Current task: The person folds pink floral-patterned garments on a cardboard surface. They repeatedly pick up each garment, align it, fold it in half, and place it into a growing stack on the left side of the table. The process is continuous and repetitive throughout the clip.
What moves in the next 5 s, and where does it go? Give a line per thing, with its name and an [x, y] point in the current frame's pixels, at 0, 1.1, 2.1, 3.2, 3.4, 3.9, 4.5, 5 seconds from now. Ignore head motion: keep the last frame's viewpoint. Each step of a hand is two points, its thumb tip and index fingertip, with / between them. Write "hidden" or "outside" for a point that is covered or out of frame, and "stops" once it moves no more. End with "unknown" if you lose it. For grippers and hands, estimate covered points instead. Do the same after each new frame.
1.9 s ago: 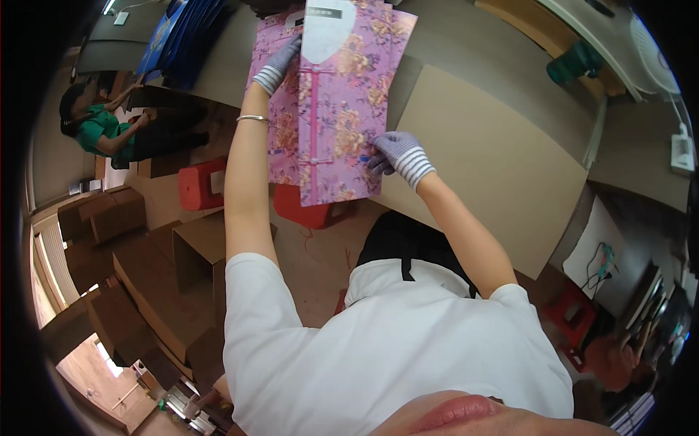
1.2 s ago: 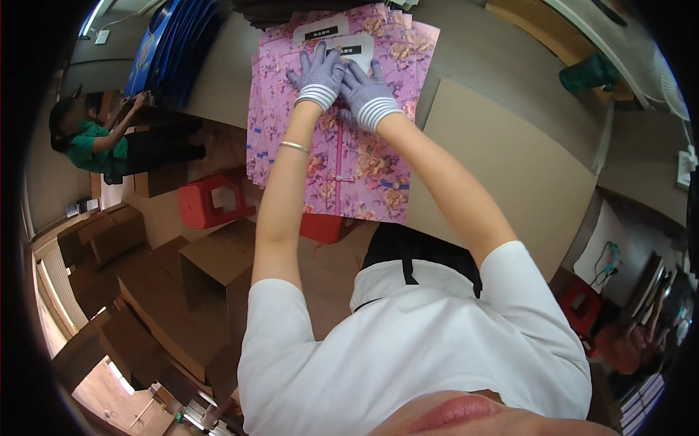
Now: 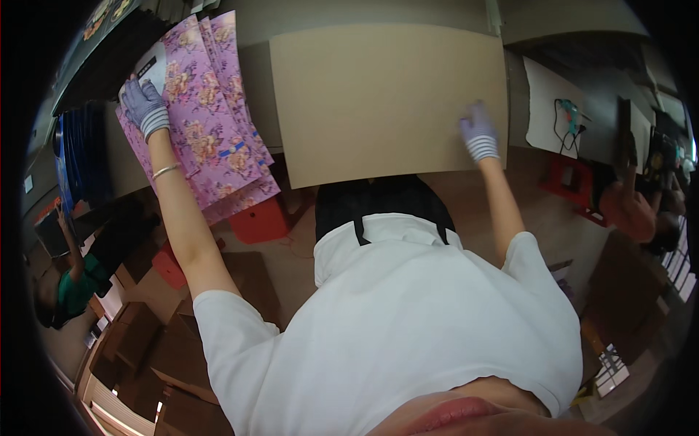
pink floral paper garment: [188, 107] [182, 138] stops
pink floral paper garment: [391, 100] [421, 110] [406, 104] [411, 103] [410, 109] [410, 112] [410, 115] [408, 99]
left hand: [154, 77]/[141, 68] [294, 117]/[287, 117] [390, 119]/[374, 92] [412, 91]/[412, 61] [412, 109]/[415, 80] [404, 126]/[401, 102] stops
right hand: [461, 120]/[469, 106] [529, 120]/[532, 105] [432, 105]/[438, 85] [427, 122]/[425, 107] [415, 121]/[419, 107] [415, 116]/[419, 110] [414, 115]/[419, 109] [413, 147]/[420, 119]

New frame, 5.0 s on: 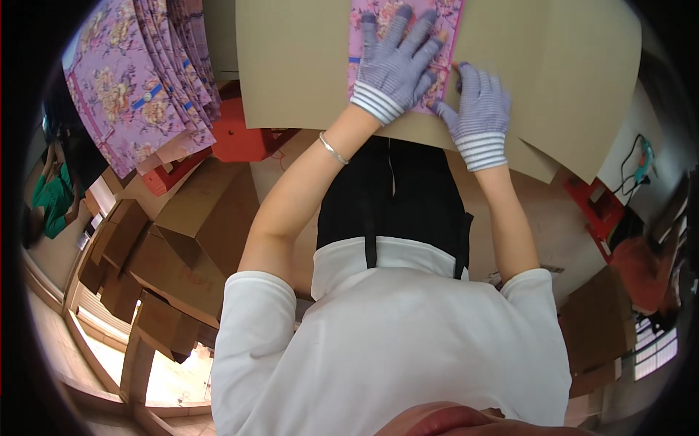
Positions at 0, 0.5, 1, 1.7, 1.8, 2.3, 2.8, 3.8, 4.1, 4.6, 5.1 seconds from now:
pink floral paper garment: [448, 33] [453, 6] [449, 17] [449, 26] [449, 25] [448, 35] [459, 32] [452, 29] [453, 26] [456, 18] [456, 9]
left hand: [428, 72]/[439, 37] [414, 12]/outside outside [386, 143]/[400, 116] [372, 133]/[386, 107] [335, 6]/[353, 6] [344, 125]/[360, 120] [429, 33]/[441, 4] [431, 28]/[444, 3] [424, 34]/[442, 11] [420, 39]/[439, 14]
right hand: [435, 102]/[457, 65] [433, 115]/[455, 77] [440, 111]/[456, 74] [432, 82]/[450, 74] [429, 81]/[447, 75] [440, 82]/[456, 79] [445, 81]/[462, 77] [645, 126]/[635, 113] [541, 31]/[556, 16] [471, 17]/outside outside

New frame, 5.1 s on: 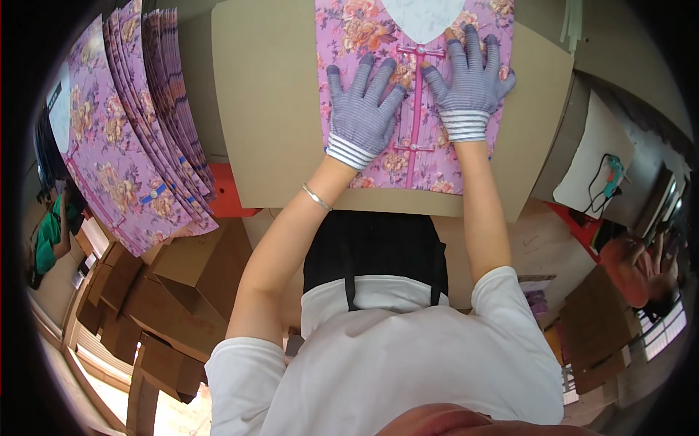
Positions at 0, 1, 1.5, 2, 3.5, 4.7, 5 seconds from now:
pink floral paper garment: [417, 78] [416, 81] [413, 80] [408, 84] [118, 126] [102, 160] [102, 160]
pink floral paper garment: hidden hidden hidden hidden [398, 81] [400, 91] [447, 96]
left hand: [385, 113]/[401, 86] [392, 116]/[413, 86] [390, 119]/[413, 89] [384, 111]/[406, 84] [104, 199]/[91, 198] [341, 157]/[337, 123] [248, 117]/[229, 103]
right hand: [424, 66]/[450, 37] [427, 78]/[447, 47] [461, 19]/outside [439, 106]/[431, 69] [502, 128]/[509, 119] [550, 183]/[564, 161] [602, 214]/[613, 195]

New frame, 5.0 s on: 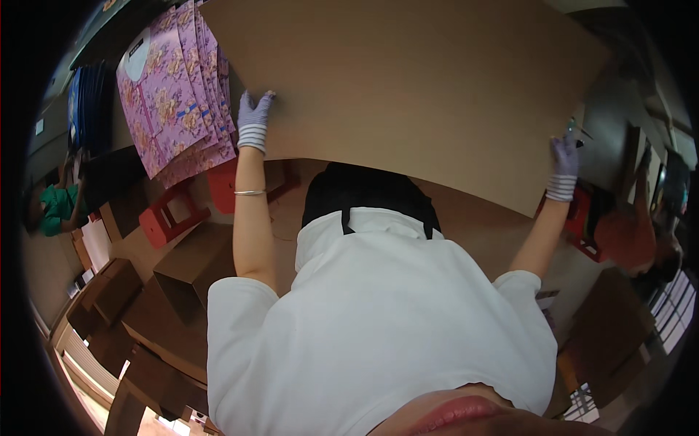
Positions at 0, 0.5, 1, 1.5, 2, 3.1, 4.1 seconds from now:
pink floral paper garment: [404, 82] [384, 87] [375, 89] [383, 94] [377, 103] [388, 99] [380, 65]
left hand: [268, 93]/[254, 87] [346, 95]/[340, 71] [296, 86]/[296, 68] [335, 81]/[326, 61] [277, 61]/[276, 48] [368, 108]/[360, 82] [360, 121]/[371, 95]
right hand: [551, 138]/[558, 124] [420, 88]/[427, 60] [443, 89]/[454, 69] [429, 83]/[438, 65] [503, 75]/[509, 64] [378, 110]/[386, 94] [380, 131]/[389, 103]

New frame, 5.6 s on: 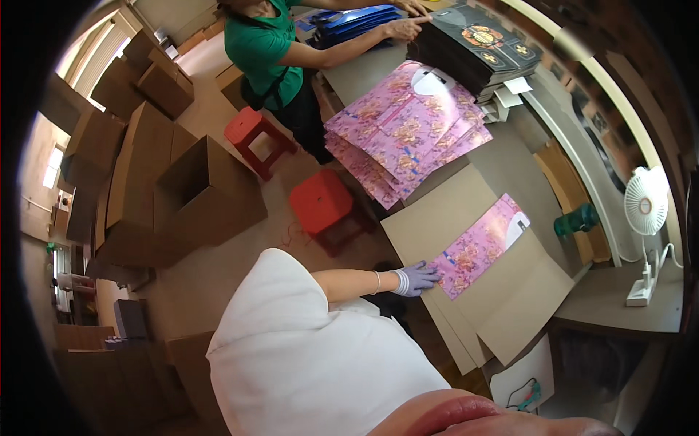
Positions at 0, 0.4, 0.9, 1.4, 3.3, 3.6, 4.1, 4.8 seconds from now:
pink floral paper garment: [494, 259] [499, 256] [500, 258] [492, 259] [475, 269] [478, 274] [479, 273] [482, 268]
left hand: [419, 290]/[433, 284] [424, 289]/[438, 284] [422, 290]/[437, 285] [421, 290]/[432, 287] [454, 256]/[467, 246] [458, 261]/[472, 250] [457, 266]/[474, 261] [456, 268]/[477, 266]
right hand: [538, 410]/[536, 411] [543, 400]/[542, 404] [541, 397]/[541, 402] [450, 301]/[464, 301] [551, 332]/[548, 329] [497, 281]/[515, 281] [486, 269]/[506, 270] [483, 269]/[501, 269]

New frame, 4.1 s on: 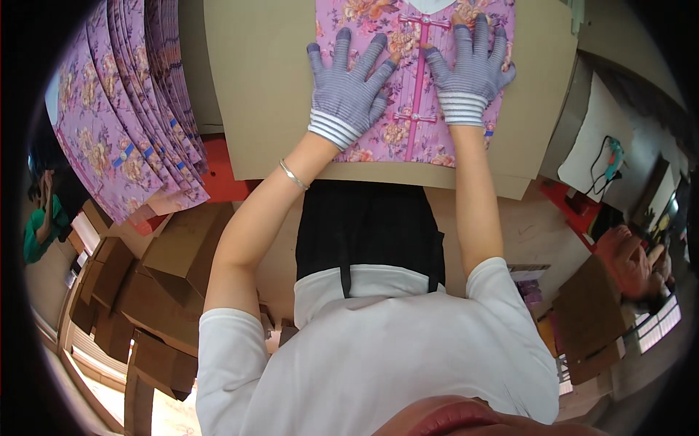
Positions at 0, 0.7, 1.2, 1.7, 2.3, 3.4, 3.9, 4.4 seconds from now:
pink floral paper garment: [419, 63] [417, 52] [418, 51] [416, 53] [414, 57] [346, 28] [125, 86] [88, 124]
left hand: [377, 92]/[393, 60] [380, 95]/[403, 63] [378, 97]/[399, 66] [404, 84]/[424, 47] [398, 88]/[418, 56] [237, 150]/[208, 124] [82, 167]/[75, 166] [348, 132]/[341, 92]
right hand: [425, 49]/[457, 23] [420, 53]/[447, 28] [418, 53]/[446, 27] [421, 55]/[442, 29] outside [439, 107]/[432, 96] [356, 88]/[354, 63] [532, 110]/[554, 109]

